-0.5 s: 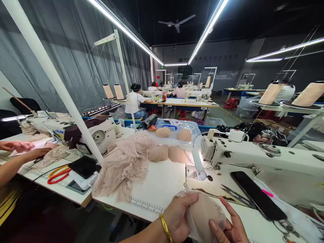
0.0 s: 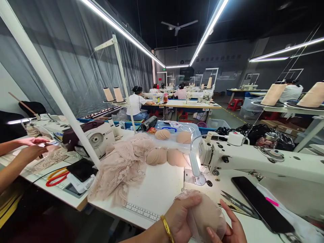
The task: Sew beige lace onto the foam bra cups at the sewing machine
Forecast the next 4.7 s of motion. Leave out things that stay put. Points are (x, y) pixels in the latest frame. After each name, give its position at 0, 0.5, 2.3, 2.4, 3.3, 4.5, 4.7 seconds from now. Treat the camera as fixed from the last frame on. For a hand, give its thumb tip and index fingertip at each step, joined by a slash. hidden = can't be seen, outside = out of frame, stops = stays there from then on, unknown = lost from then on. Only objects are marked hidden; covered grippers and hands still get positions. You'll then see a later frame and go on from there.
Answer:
beige lace bra piece with cup: (205, 216) (202, 213) (201, 203) (203, 201) (205, 203) (201, 198) (200, 196)
left hand: (199, 197)/(203, 198) (185, 229)/(184, 229) (189, 203)/(194, 207) (190, 203)/(195, 206) (191, 204)/(198, 207) (185, 193)/(192, 195) (183, 189)/(189, 190)

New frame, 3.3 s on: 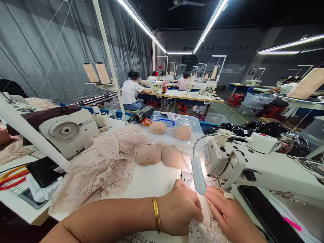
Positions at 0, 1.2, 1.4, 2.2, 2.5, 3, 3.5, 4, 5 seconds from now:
beige lace bra piece with cup: (205, 219) (200, 212) (199, 210) (198, 202) (198, 202) (197, 198) (194, 186) (199, 196) (198, 191)
left hand: (188, 221)/(197, 225) (180, 205)/(189, 209) (179, 200)/(185, 202) (178, 191)/(182, 192) (179, 190)/(183, 190) (179, 192)/(187, 192) (183, 222)/(184, 196) (182, 200)/(188, 199) (184, 187)/(183, 190)
right hand: (210, 201)/(199, 193) (210, 200)/(200, 192) (211, 203)/(202, 199) (213, 202)/(204, 194) (214, 198)/(218, 205) (214, 201)/(206, 191) (216, 198)/(206, 192) (222, 205)/(217, 205) (209, 196)/(202, 182)

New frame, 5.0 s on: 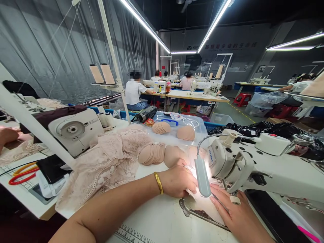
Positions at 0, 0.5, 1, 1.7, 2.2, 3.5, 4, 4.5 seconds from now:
beige lace bra piece with cup: (201, 194) (199, 188) (199, 189) (198, 187) (200, 191) (194, 172) (188, 165) (191, 157)
left hand: (187, 189)/(186, 192) (188, 190)/(189, 193) (188, 191)/(189, 194) (188, 191)/(188, 192) (191, 200)/(187, 198) (198, 197)/(192, 191) (192, 146)/(188, 145) (187, 129)/(184, 129)
right hand: (214, 200)/(206, 185) (220, 201)/(218, 198) (220, 199)/(215, 189) (220, 200)/(216, 194) (217, 207)/(209, 200) (211, 205)/(207, 199) unknown

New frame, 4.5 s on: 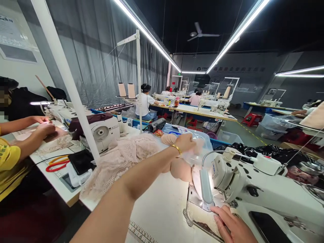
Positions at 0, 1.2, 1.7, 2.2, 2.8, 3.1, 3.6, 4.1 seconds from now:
beige lace bra piece with cup: (197, 169) (189, 193) (184, 195) (183, 195) (185, 197) (183, 194) stops
dark metal thread snips: hidden outside outside outside (205, 235) (199, 213) (196, 208) (232, 231)
left hand: (194, 143)/(192, 142) (190, 229)/(184, 229) (186, 236)/(184, 232) (187, 233)/(184, 230) outside/(185, 231) outside/(185, 230) outside/(185, 230) (182, 220)/(181, 224)

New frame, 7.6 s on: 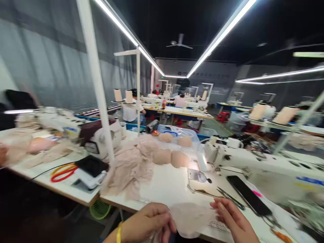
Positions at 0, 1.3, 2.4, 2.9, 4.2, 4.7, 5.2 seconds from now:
beige lace bra piece with cup: (190, 219) (192, 196) (191, 207) (195, 208) (182, 171) stops
beige foam bra cup: (180, 159) (180, 159) (184, 160) (188, 182) (194, 178) (198, 180) (198, 179)
left hand: (172, 211)/(178, 232) (189, 207)/(187, 196) (184, 165)/(183, 157) (188, 175)/(183, 168) (193, 189)/(193, 190) (197, 186)/(194, 188) (202, 188)/(197, 187)

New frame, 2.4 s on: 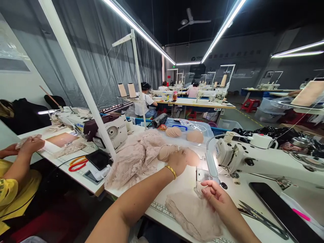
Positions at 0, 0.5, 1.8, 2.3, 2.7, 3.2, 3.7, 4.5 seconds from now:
beige lace bra piece with cup: (193, 213) (198, 216) (186, 169) (190, 171) (189, 170) (191, 166) (194, 165) (194, 165)
beige foam bra cup: (189, 157) (190, 185) (199, 179) (204, 181) (205, 180) (205, 179) (205, 174) (204, 174)
left hand: (189, 162)/(188, 154) (189, 178)/(186, 168) (198, 191)/(198, 192) (203, 187)/(200, 189) (210, 191)/(204, 188) (209, 189)/(204, 186) (207, 181)/(200, 179) (203, 176)/(202, 174)
right hand: (204, 186)/(201, 186) (211, 184)/(204, 185) (212, 191)/(202, 189) (223, 194)/(211, 190) (222, 195)/(213, 193) (221, 192)/(213, 191) (219, 189)/(215, 190) (219, 188)/(213, 186)

